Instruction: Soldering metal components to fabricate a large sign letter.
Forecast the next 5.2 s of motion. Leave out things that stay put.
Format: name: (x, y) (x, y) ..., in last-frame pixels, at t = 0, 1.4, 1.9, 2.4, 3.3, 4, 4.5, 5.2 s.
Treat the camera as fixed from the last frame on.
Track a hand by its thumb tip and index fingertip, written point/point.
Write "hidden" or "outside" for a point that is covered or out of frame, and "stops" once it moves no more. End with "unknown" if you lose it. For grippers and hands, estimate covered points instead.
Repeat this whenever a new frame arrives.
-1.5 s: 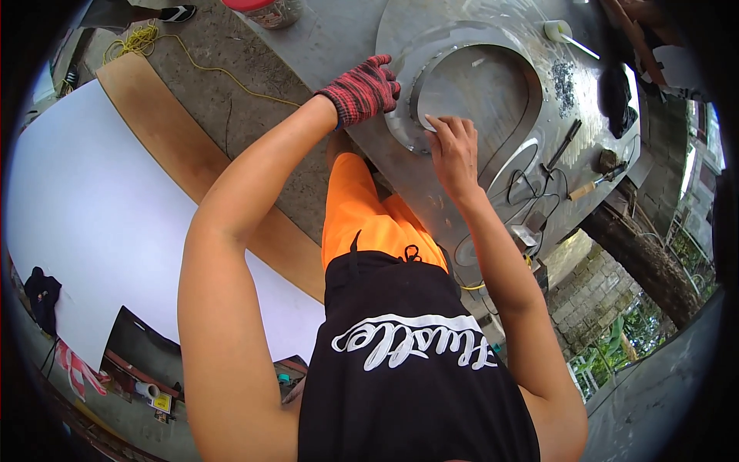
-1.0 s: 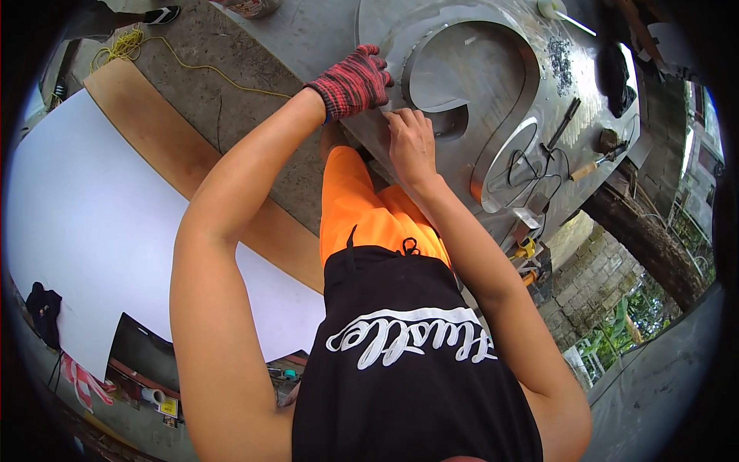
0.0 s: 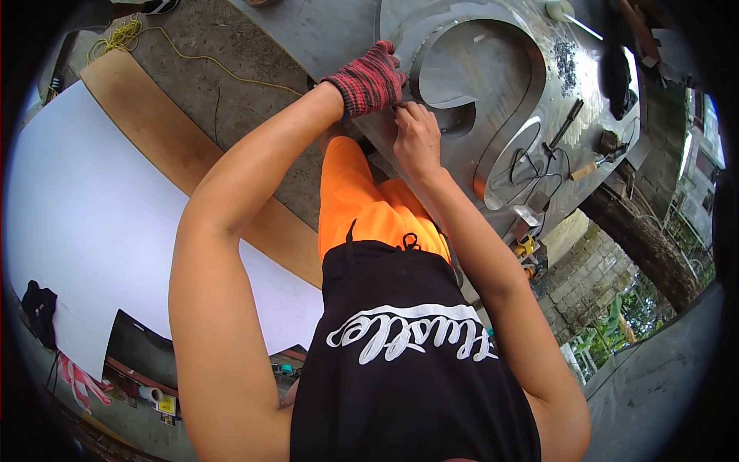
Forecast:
left hand: (382, 95)/(390, 88) (379, 68)/(365, 35) (390, 65)/(377, 31) (383, 55)/(368, 24) (384, 54)/(370, 23) (379, 58)/(368, 23) stops
right hand: (401, 121)/(396, 116) (443, 108)/(427, 98) (444, 110)/(430, 103) (438, 103)/(428, 96) (439, 103)/(429, 97) (436, 106)/(429, 95) (450, 157)/(445, 143) (452, 144)/(451, 134)

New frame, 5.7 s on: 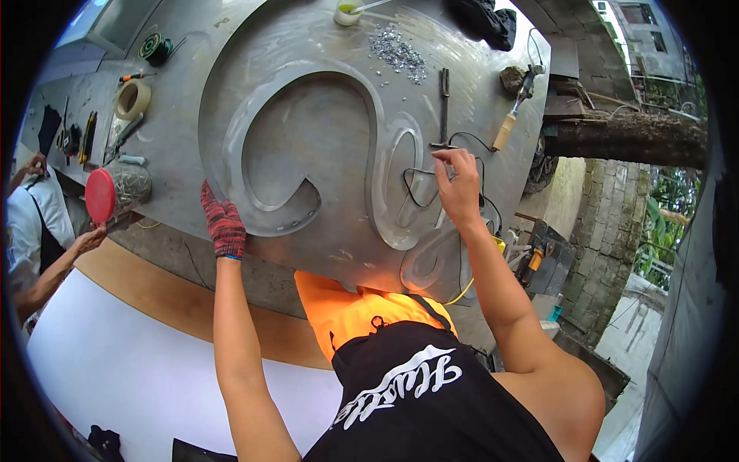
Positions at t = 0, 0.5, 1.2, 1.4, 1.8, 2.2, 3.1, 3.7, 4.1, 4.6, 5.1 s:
left hand: (224, 203)/(205, 180) (219, 209)/(200, 188) (221, 208)/(202, 188) (223, 208)/(204, 186) (226, 208)/(205, 184) (226, 207)/(205, 182) (231, 202)/(211, 177) (237, 189)/(214, 171) (239, 186)/(217, 165) (232, 205)/(210, 176) (230, 208)/(210, 181)
right hand: (437, 163)/(435, 156) (428, 84)/(425, 81) (412, 83)/(415, 79) (411, 83)/(414, 80) (412, 81)/(415, 78) (414, 82)/(414, 75) (410, 80)/(418, 78) (270, 220)/(269, 219) (266, 215)/(265, 213) (396, 25)/(401, 30) outside/(383, 3)

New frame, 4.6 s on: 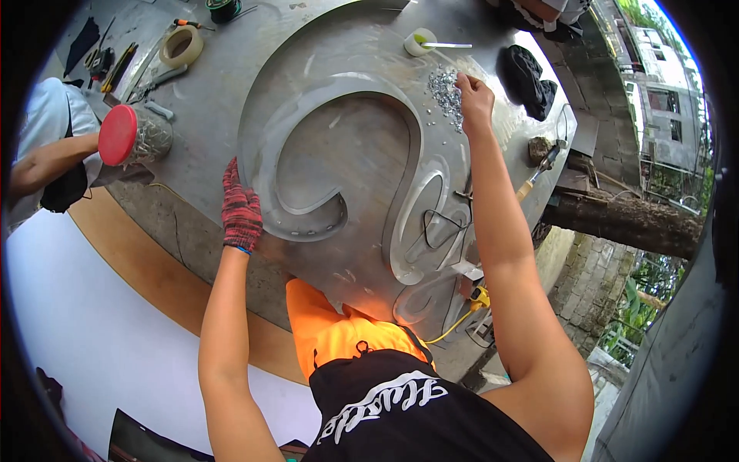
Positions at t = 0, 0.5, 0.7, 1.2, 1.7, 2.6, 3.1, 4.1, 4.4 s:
thin metal flux applicator strip: (447, 45) (447, 44) (438, 40) (457, 48) (328, 180) (284, 211) stops
left hand: (247, 194)/(235, 157) (245, 196)/(233, 162) (241, 198)/(230, 165) (246, 195)/(234, 159) (251, 186)/(234, 157) (251, 178)/(234, 152) (250, 180)/(234, 154) unknown
right hand: (458, 72)/(459, 77) (447, 38)/(447, 44) (442, 36)/(444, 37) (475, 47)/(474, 46) (353, 165)/(347, 157) (293, 201)/(289, 192) (290, 204)/(289, 197) (286, 210)/(286, 203) (293, 207)/(291, 201)

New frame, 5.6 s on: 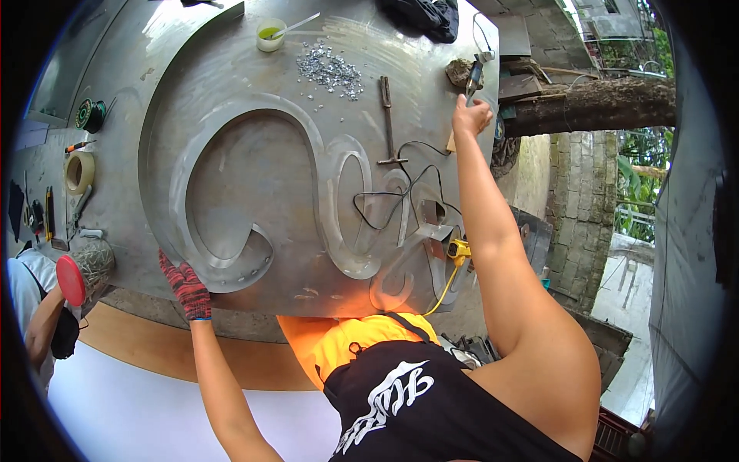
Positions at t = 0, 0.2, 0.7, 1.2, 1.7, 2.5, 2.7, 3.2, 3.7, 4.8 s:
soldering iron with wooden handle: (471, 95) (460, 100) (491, 75) (304, 179) (277, 244) (269, 252) (268, 252) (264, 252) (263, 257) (265, 249)
left hand: (182, 265)/(161, 248) (177, 268)/(156, 253) (189, 253)/(163, 237) (188, 239)/(164, 226) (192, 243)/(167, 227) (187, 250)/(160, 235) stops
right hand: (459, 95)/(477, 102) (452, 115)/(468, 124) (475, 102)/(483, 96) (357, 202)/(329, 180) (320, 248)/(290, 234) (308, 251)/(283, 235) (307, 250)/(283, 236) (303, 246)/(279, 234) (303, 252)/(277, 240) (304, 251)/(276, 240)

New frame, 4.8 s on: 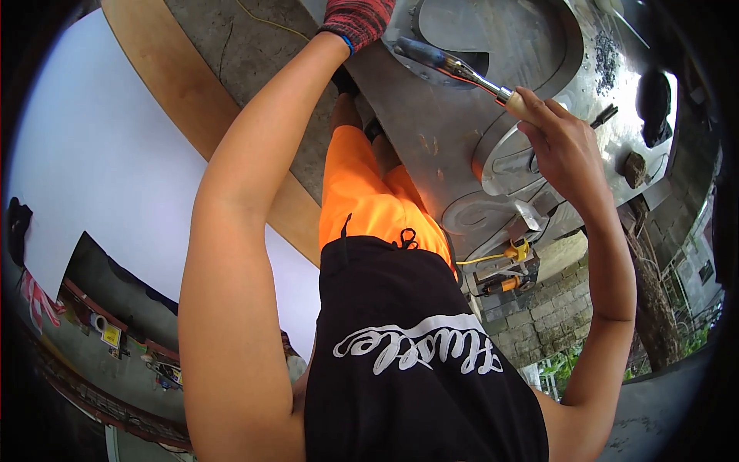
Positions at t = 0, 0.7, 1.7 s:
soldering iron with wooden handle: (476, 79) (480, 83) (552, 103)
right hand: (527, 126)/(521, 91) (528, 130)/(523, 96) (581, 175)/(591, 141)

